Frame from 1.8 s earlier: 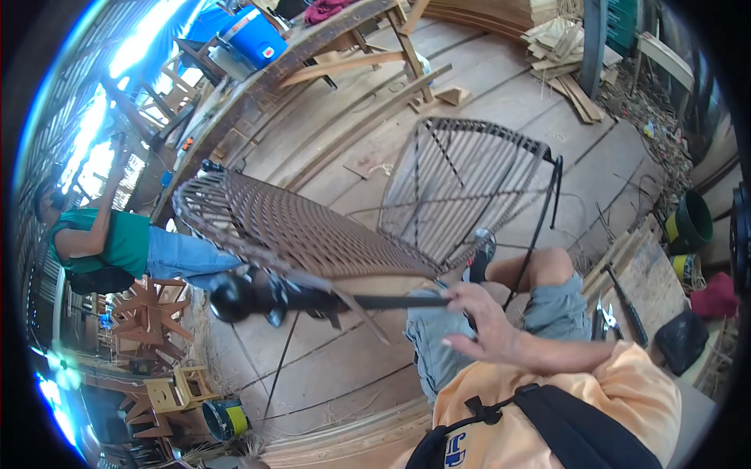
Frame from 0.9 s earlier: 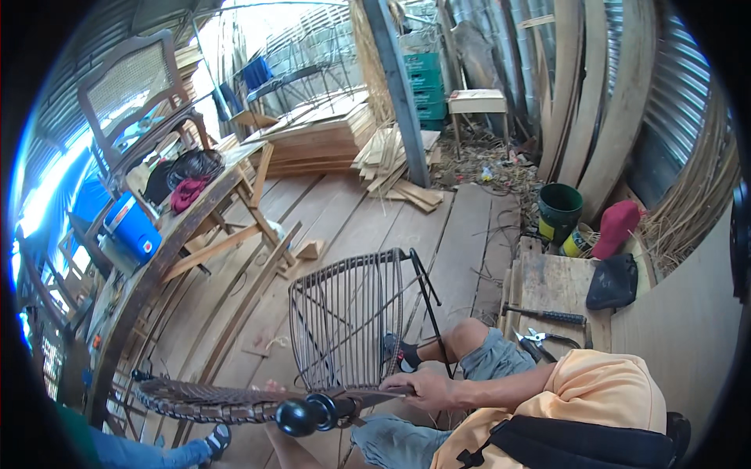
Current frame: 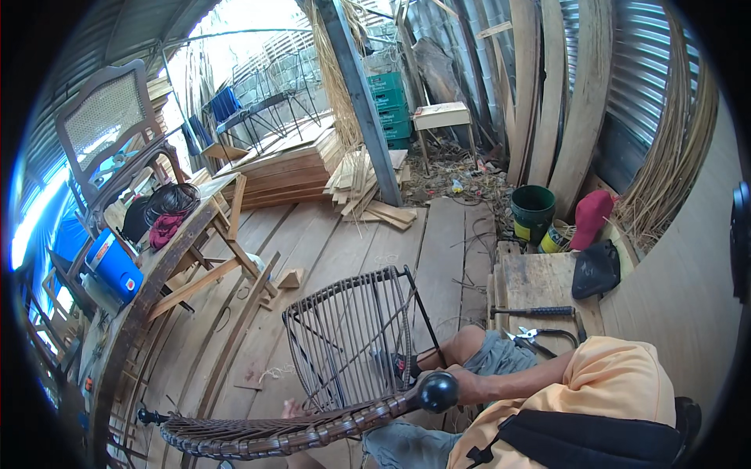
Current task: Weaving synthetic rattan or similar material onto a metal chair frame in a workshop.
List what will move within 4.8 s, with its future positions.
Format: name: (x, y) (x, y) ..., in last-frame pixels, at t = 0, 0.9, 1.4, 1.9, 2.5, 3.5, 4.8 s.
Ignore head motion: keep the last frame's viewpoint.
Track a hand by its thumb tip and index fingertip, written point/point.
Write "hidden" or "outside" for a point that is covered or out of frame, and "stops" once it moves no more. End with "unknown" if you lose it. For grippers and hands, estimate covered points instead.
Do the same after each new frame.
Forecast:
metal chair with brown woven rattan: (334, 387) (341, 390) (325, 407) (356, 460) (414, 377) (405, 397) (402, 375)
long brown synthetic rattan strand: (358, 342) (358, 342) (358, 342) (358, 342) (358, 342) (358, 342) (421, 308)
left hand: (283, 400)/(297, 403) outside (136, 403)/(147, 402) unknown
right hand: (432, 393)/(416, 387) (429, 391)/(412, 390) (412, 390)/(408, 390) (412, 421)/(401, 418) (406, 304)/(406, 311) (444, 354)/(441, 351) (420, 336)/(421, 335)

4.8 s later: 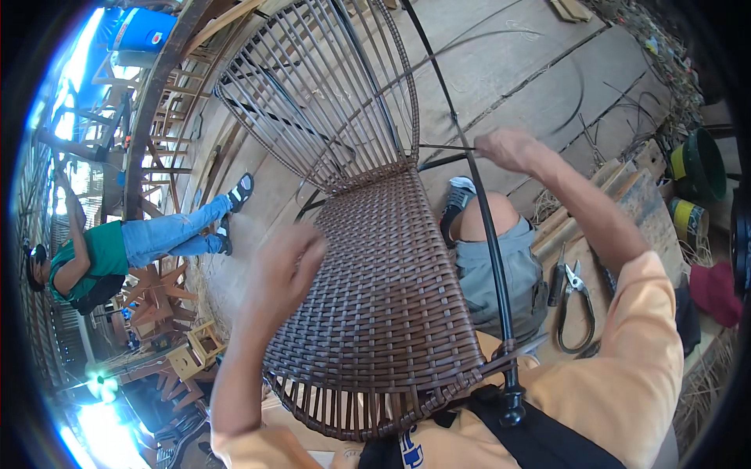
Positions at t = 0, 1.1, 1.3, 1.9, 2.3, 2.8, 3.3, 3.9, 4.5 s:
metal chair with brown woven rattan: (370, 211) (395, 226) (394, 227) (387, 228) (389, 231) (387, 236) (392, 239) (399, 237) (386, 245)
long brown synthetic rattan strand: (452, 147) (428, 173) (431, 164) (410, 162) (413, 165) (399, 169) (396, 173) (395, 146) (405, 185)
left hand: (322, 246)/(318, 240) (409, 163)/(415, 151) (432, 166)/(427, 172) (392, 138)/(392, 166) (401, 151)/(401, 172) (388, 152)/(382, 168) (384, 147)/(384, 165) (400, 150)/(390, 159) (353, 204)/(349, 180)
right hand: (479, 149)/(483, 147) (439, 191)/(443, 190) (444, 153)/(444, 146) (414, 145)/(414, 143) (411, 153)/(419, 156) (413, 148)/(421, 157) (420, 159)/(425, 156) (428, 155)/(424, 140) (421, 147)/(423, 148)

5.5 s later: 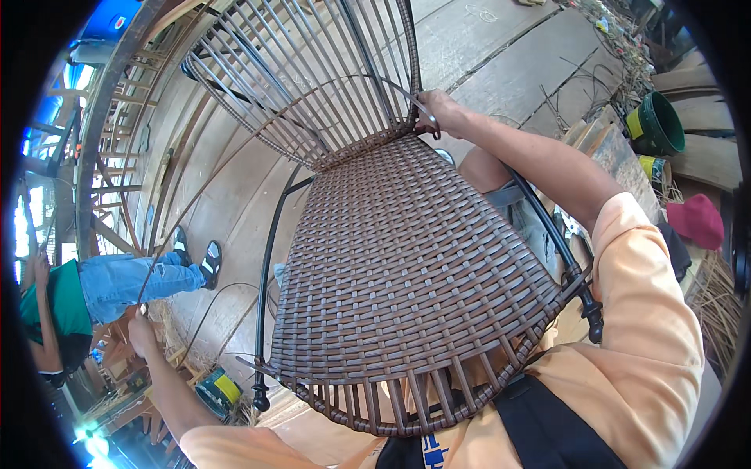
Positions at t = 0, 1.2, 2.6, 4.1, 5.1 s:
metal chair with brown woven rattan: (381, 188) (380, 185) (388, 202) (406, 222) (424, 224)
long brown synthetic rattan strand: (252, 135) (293, 152) (328, 152) (275, 185) (278, 182)
left hand: (136, 305)/(141, 318) (269, 168)/(259, 182) (307, 157)/(301, 175) (354, 103)/(361, 94) (377, 129)/(382, 123)
right hand: (418, 115)/(417, 114) (408, 112)/(417, 112) (383, 130)/(360, 125) (363, 125)/(358, 127) (405, 120)/(406, 117)

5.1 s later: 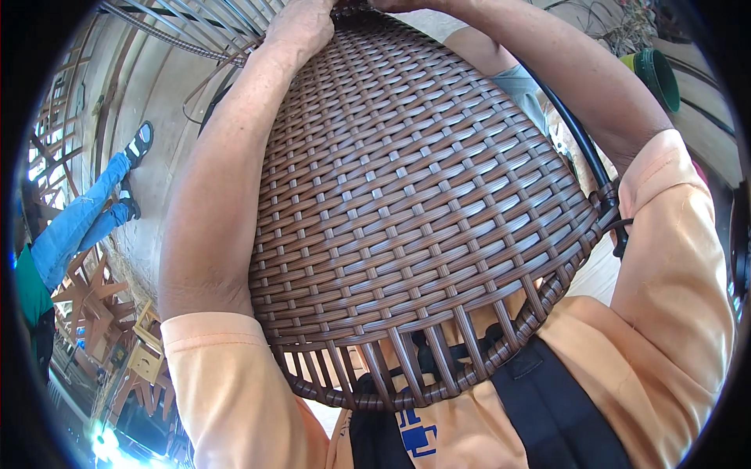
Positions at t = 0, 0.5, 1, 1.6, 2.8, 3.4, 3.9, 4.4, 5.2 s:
metal chair with brown woven rattan: (381, 123) (376, 121) (364, 105) (353, 109) (349, 107) (359, 129) (361, 125) (340, 121) (340, 136)
long brown synthetic rattan strand: (197, 94) (195, 88) (206, 76) (202, 79) (197, 85) (273, 27) (252, 46) (233, 66) (235, 65)
left hand: (322, 12)/(329, 7) (320, 10)/(327, 5) (333, 11)/outside (326, 16)/outside (310, 20)/(324, 8) (259, 44)/(266, 38) (262, 32)/(273, 22) (225, 62)/(227, 62) (227, 69)/(227, 67)
right hand: (360, 3)/(361, 1) (361, 3)/outside outside/(375, 3) outside/(361, 10) outside (304, 19)/(300, 16) (310, 22)/(308, 21) (293, 36)/(262, 37) (267, 44)/(275, 33)

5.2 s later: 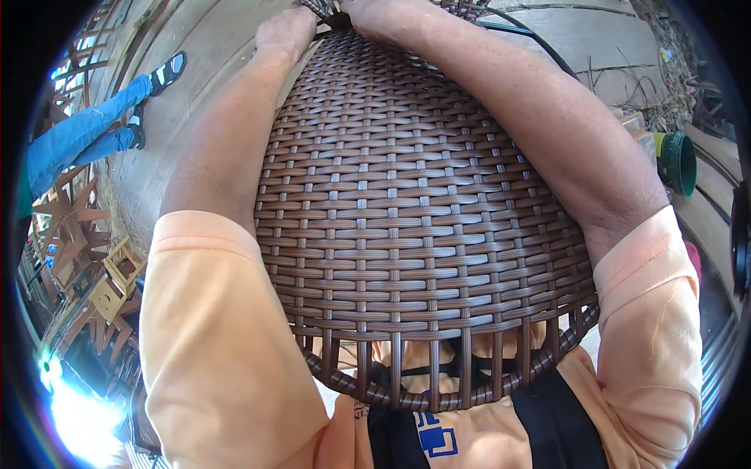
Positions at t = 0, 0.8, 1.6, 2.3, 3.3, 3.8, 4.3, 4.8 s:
metal chair with brown woven rattan: (393, 129) (405, 73) (611, 82) hidden hidden hidden hidden hidden
long brown synthetic rattan strand: (325, 20) hidden hidden hidden outside outside outside outside
left hand: (303, 22)/(301, 21) (149, 210)/(188, 185) (89, 302)/(100, 248) unknown
right hand: (364, 13)/(372, 7) outside (612, 383)/(668, 276) unknown

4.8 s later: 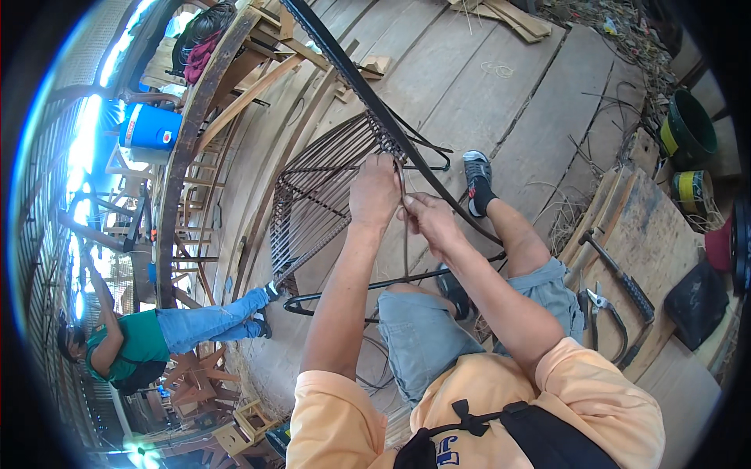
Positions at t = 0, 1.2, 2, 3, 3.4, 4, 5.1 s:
metal chair with brown woven rattan: (352, 158) (354, 171) (350, 163) (356, 184) stops
long brown synthetic rattan strand: (405, 211) (406, 216) (393, 211) (386, 222) (362, 249) (411, 254) (418, 259)
left hand: (396, 172)/(389, 162) (398, 162)/(386, 158) (381, 175)/(370, 169) (377, 154)/(374, 164) (316, 291)/(300, 292) (165, 445)/(156, 440) (403, 189)/(397, 179)
right hand: (405, 198)/(397, 208) (405, 208)/(400, 210) (380, 185)/(386, 199) (395, 189)/(383, 203) (399, 186)/(389, 194) (388, 192)/(380, 203) (417, 198)/(412, 213)

